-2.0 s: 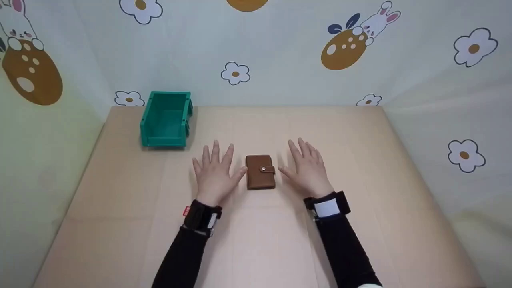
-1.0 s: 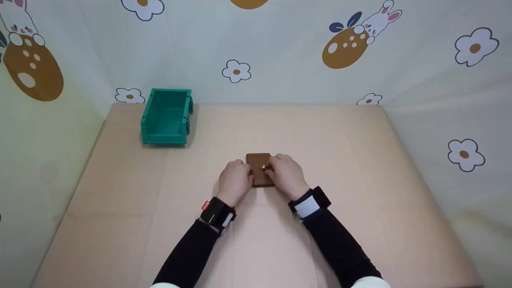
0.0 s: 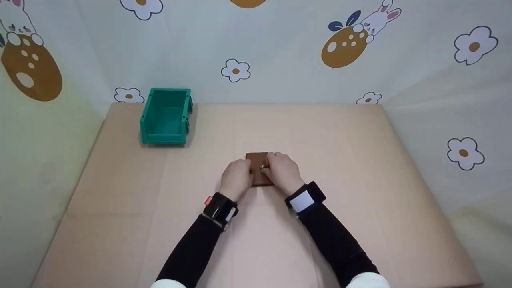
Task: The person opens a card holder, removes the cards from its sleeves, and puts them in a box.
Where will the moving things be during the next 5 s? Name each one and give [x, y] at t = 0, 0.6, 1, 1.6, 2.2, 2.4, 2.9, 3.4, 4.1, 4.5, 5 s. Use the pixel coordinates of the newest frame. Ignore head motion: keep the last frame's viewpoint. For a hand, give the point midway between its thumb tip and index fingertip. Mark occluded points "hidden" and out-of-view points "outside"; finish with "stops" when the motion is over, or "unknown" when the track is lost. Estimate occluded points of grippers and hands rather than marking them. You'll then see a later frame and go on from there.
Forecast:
right hand: [262, 170] [262, 170] [261, 170] [262, 167] [263, 166] [263, 165] [265, 166] [274, 163] [285, 161] [286, 169] [285, 170]

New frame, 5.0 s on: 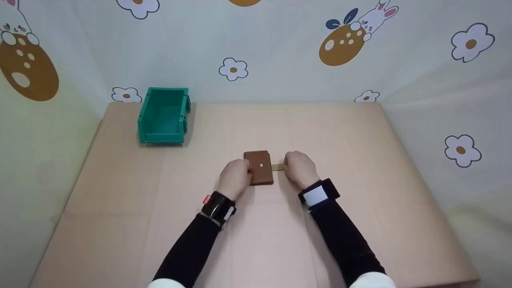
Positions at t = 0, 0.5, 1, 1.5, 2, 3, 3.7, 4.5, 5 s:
left hand: [247, 176] [247, 176] [247, 176] [248, 176] [247, 177] [254, 174] [266, 176] [265, 174] [245, 169]
right hand: [283, 168] [283, 168] [282, 168] [282, 168] [273, 169] stops

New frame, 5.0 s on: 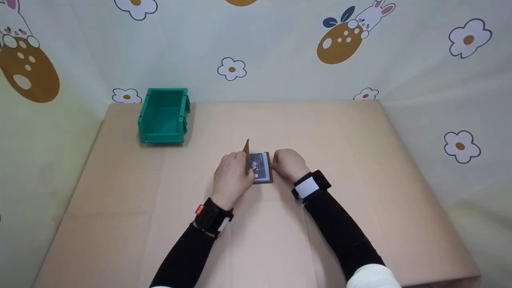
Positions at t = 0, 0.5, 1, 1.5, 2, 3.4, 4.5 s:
brown leather card holder: [257, 167] [250, 167] [246, 167] stops
left hand: [244, 168] [221, 172] [213, 178] [215, 176] [215, 177] [216, 178] [234, 169]
right hand: [271, 168] [271, 168] [271, 168] [271, 168] [271, 167] [261, 159] [261, 160]

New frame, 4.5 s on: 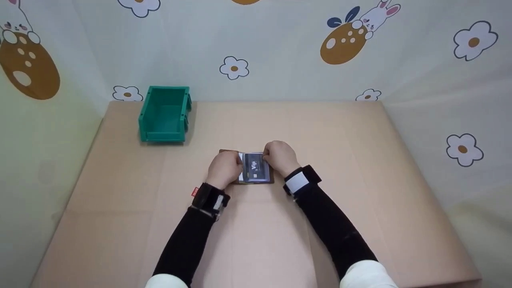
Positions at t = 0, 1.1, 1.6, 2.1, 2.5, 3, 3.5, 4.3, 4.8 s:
black VIP card: [254, 166] [255, 167] [254, 167] [251, 167] [247, 165] [244, 165] [241, 164] [241, 156] [241, 155]
left hand: [235, 169] [241, 171] [241, 169] [237, 169] [232, 170] [229, 170] [228, 168] [228, 161] [226, 159]

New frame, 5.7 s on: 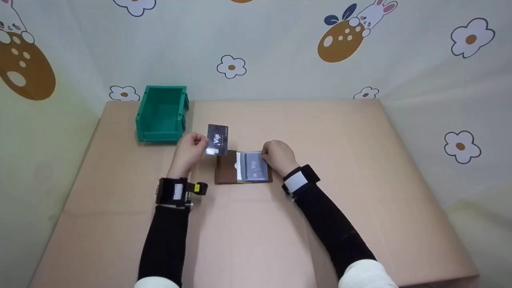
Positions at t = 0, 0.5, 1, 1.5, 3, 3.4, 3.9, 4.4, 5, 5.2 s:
black VIP card: [217, 140] [172, 117] [162, 117] [167, 116] stops
left hand: [202, 143] [155, 120] [147, 124] [148, 118] [198, 144] [211, 160] [218, 168] stops

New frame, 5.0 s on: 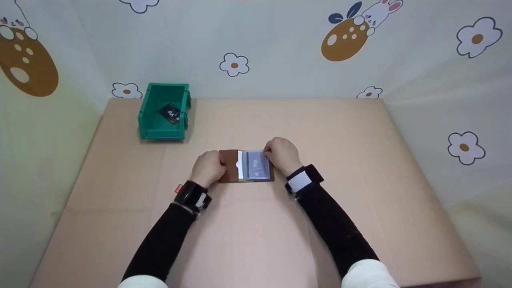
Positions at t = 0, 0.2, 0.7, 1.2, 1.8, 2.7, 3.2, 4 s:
right hand: [262, 156] [261, 155] [261, 157] [260, 160] [261, 166] [259, 160] [250, 158] [240, 165]

